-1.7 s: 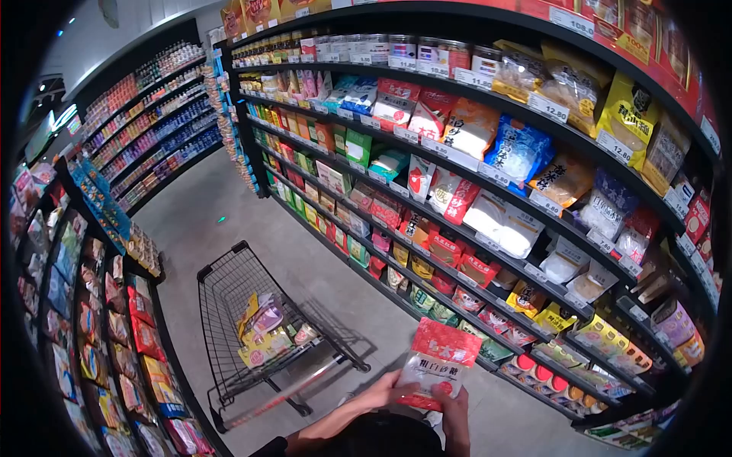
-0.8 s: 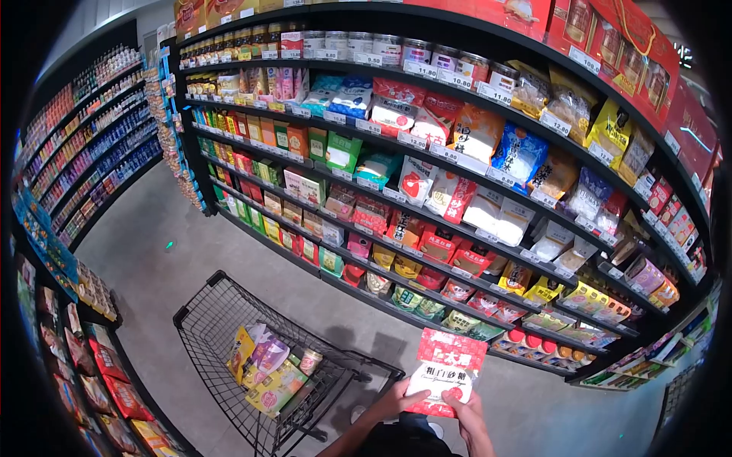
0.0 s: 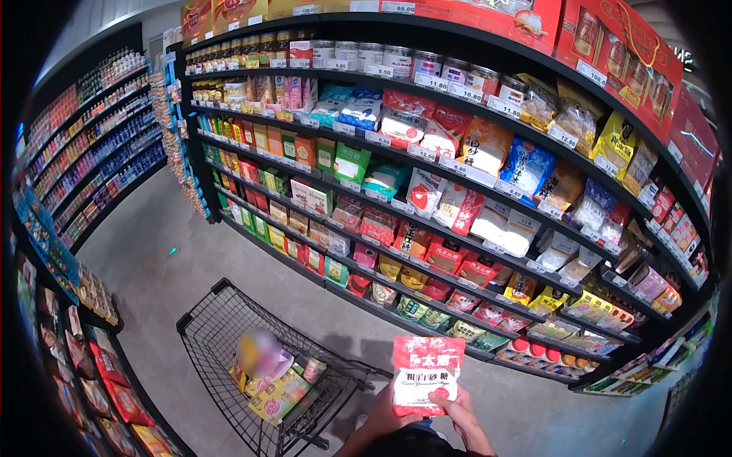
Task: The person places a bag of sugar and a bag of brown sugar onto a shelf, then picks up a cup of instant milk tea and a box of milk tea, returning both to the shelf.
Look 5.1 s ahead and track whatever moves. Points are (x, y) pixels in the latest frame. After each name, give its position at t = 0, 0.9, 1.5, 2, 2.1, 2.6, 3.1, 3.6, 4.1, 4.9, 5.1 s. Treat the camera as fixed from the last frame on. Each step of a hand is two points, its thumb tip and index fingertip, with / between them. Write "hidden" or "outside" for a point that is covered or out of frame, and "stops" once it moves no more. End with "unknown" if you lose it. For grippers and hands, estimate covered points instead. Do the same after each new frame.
red and white sugar bag: (427, 376) (411, 252) (385, 233) (360, 219) (360, 221) (358, 219) (357, 229) (360, 217) (358, 217) (375, 174) (391, 124)
black wire shopping cart: (272, 372) (250, 332) (239, 278) (227, 229) stops
left hand: (417, 407)/(406, 380) (345, 328)/(356, 298) (310, 280)/(320, 253) (334, 215)/(343, 223) (340, 222)/(346, 222) (337, 229)/(343, 216) (340, 236)/(347, 221) (342, 226)/(347, 212) (340, 218)/(346, 211) (355, 192)/(363, 167) (378, 142)/(379, 116)
right hand: (431, 396)/(434, 383) (413, 271)/(415, 264) (385, 248)/(390, 242) (361, 234)/(363, 230) (362, 233)/(364, 230) (362, 233)/(367, 230) (363, 241)/(367, 238) (365, 227)/(371, 224) (362, 228)/(369, 225) (377, 189)/(389, 181) (394, 143)/(408, 138)

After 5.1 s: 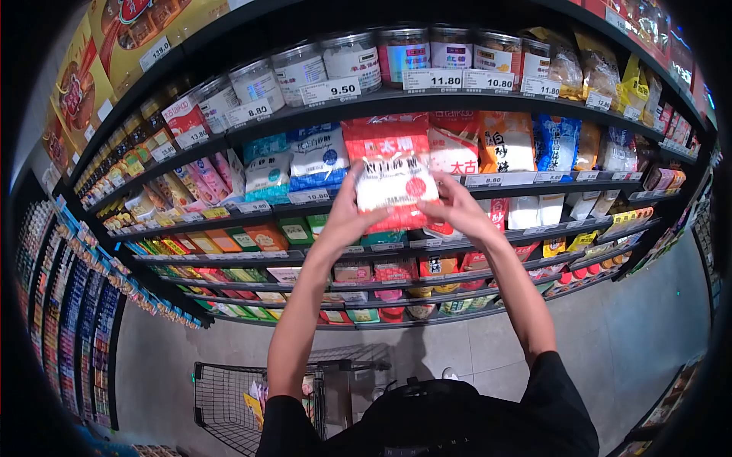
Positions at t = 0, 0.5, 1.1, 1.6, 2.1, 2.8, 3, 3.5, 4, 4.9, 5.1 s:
red and white sugar bag: (392, 173) (392, 200) (393, 209) (394, 143) (390, 144) (389, 147) (389, 146) (387, 145) (391, 147) (393, 155) (393, 155)
left hand: (391, 213)/(361, 164) (388, 240)/(360, 189) (387, 248)/(364, 195) (387, 162)/(366, 124) (371, 180)/(357, 167) (375, 177)/(355, 177) (374, 174)/(355, 177) (375, 175)/(355, 172) (392, 156)/(381, 124) (345, 262)/(336, 244) (305, 377)/(299, 369)
right hand: (420, 206)/(424, 180) (418, 234)/(422, 204) (419, 243)/(423, 213) (412, 153)/(425, 137) (414, 168)/(427, 147) (410, 172)/(430, 158) (409, 171)/(431, 156) (409, 170)/(431, 156) (409, 160)/(407, 141) (403, 240)/(398, 223) (357, 327)/(349, 321)

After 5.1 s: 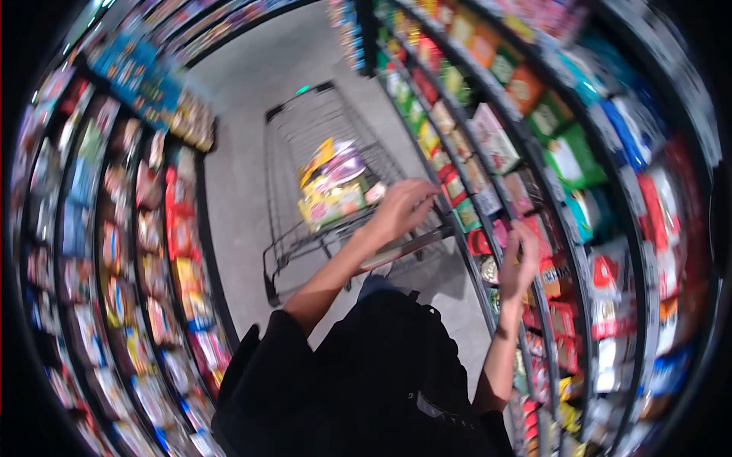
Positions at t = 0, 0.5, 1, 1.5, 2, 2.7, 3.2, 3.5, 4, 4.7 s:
yellow ginger brown sugar bag: (318, 161) (318, 161) (317, 163) (322, 158) (300, 135) (487, 322) (478, 339) (481, 334) (482, 345) (473, 341)
black wire shopping cart: (337, 189) (337, 189) (330, 182) (335, 173) (336, 181) stops
left hand: (431, 202)/(437, 192) (292, 213)/(294, 210) (318, 184)/(310, 180) (308, 172)/(306, 169) (287, 138)/(290, 138) (450, 300)/(466, 275) (446, 368)/(462, 357) (454, 353)/(461, 347) (455, 355)/(460, 354) (444, 355)/(448, 353)
right hand: (515, 236)/(517, 225) (347, 214)/(347, 203) (352, 214)/(354, 205) (353, 212)/(356, 201) (314, 167)/(331, 150) (479, 360)/(480, 334) (474, 390)/(480, 370) (456, 394)/(479, 377) (455, 400)/(479, 386) (459, 397)/(463, 380)

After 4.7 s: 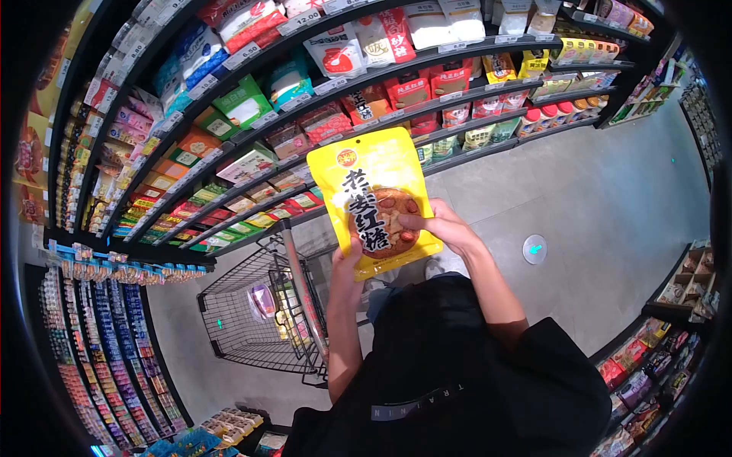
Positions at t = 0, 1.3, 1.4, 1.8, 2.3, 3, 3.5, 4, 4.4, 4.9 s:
yellow ginger brown sugar bag: (374, 202) (395, 218) (394, 220) (394, 224) (418, 209) (463, 216) (537, 200) (566, 152) (565, 122) (562, 107)
black wire shopping cart: (265, 311) (265, 311) (265, 311) (265, 311) (270, 309) (290, 318) (330, 330) (370, 333) (388, 325) (401, 309)
left hand: (354, 240)/(365, 233) (371, 246)/(381, 240) (369, 247)/(380, 242) (369, 252)/(378, 243) (293, 291)/(285, 286) (355, 313)/(348, 318) (437, 327)/(425, 333) (490, 254)/(460, 255) (514, 233)/(485, 243) (554, 123)/(544, 125)
right hand: (401, 221)/(392, 216) (419, 231)/(415, 227) (412, 231)/(408, 229) (413, 234)/(407, 231) (433, 219)/(425, 218) (482, 227)/(464, 224) (548, 217)/(534, 214) (578, 168)/(566, 169) (576, 136)/(567, 141) (577, 117)/(567, 123)

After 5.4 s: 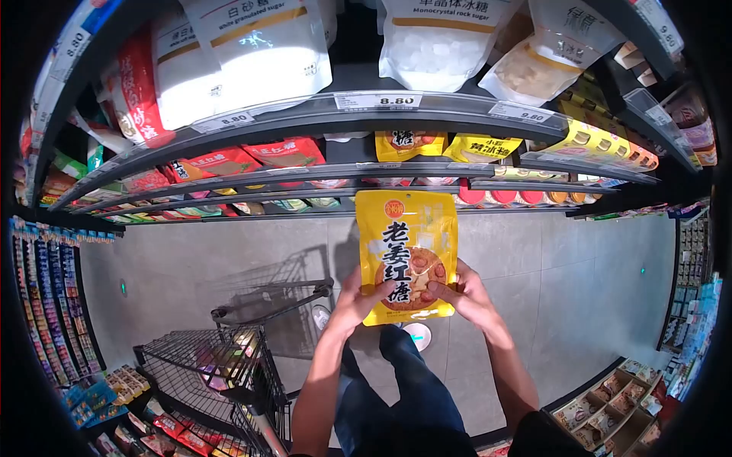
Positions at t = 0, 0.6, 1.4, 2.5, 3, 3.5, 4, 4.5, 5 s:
yellow ginger brown sugar bag: (407, 256) (398, 144) stops
white brown sugar pouch: hidden hidden hidden (198, 370) (196, 367) (169, 387) hidden outside outside
black wire shopping cart: (215, 377) (215, 377) (215, 377) (228, 398) (214, 396) (211, 401) stops
left hand: (393, 285)/(385, 265) (379, 129)/(371, 121) (317, 278)/(319, 252) (230, 391)/(228, 384) (205, 372)/(218, 371) (172, 396)/(173, 394) unknown
right hand: (430, 288)/(429, 267) (427, 134)/(432, 123) (395, 355)/(396, 325) (228, 430)/(212, 418) (227, 425)/(211, 414) (223, 429)/(208, 420) outside/(165, 444) outside outside

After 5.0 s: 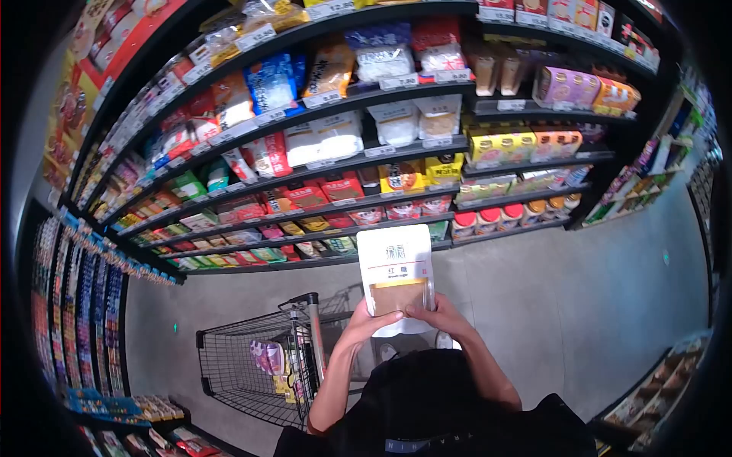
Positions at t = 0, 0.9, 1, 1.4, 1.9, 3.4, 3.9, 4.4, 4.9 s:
white brown sugar pouch: (397, 278) (390, 287) (388, 289) (386, 291) (387, 292) (379, 286) (382, 292) (355, 301) (365, 304)
left hand: (401, 316)/(395, 291) (391, 328)/(392, 306) (389, 330)/(391, 307) (390, 337)/(390, 310) (387, 336)/(389, 311) (377, 318)/(387, 301) (380, 315)/(380, 306) (354, 327)/(344, 318) (360, 335)/(344, 322)
right hand: (409, 312)/(406, 298) (394, 331)/(403, 307) (394, 331)/(402, 308) (394, 333)/(401, 308) (395, 335)/(403, 308) (385, 325)/(393, 303) (386, 328)/(398, 311) (366, 336)/(371, 322) (378, 335)/(380, 327)

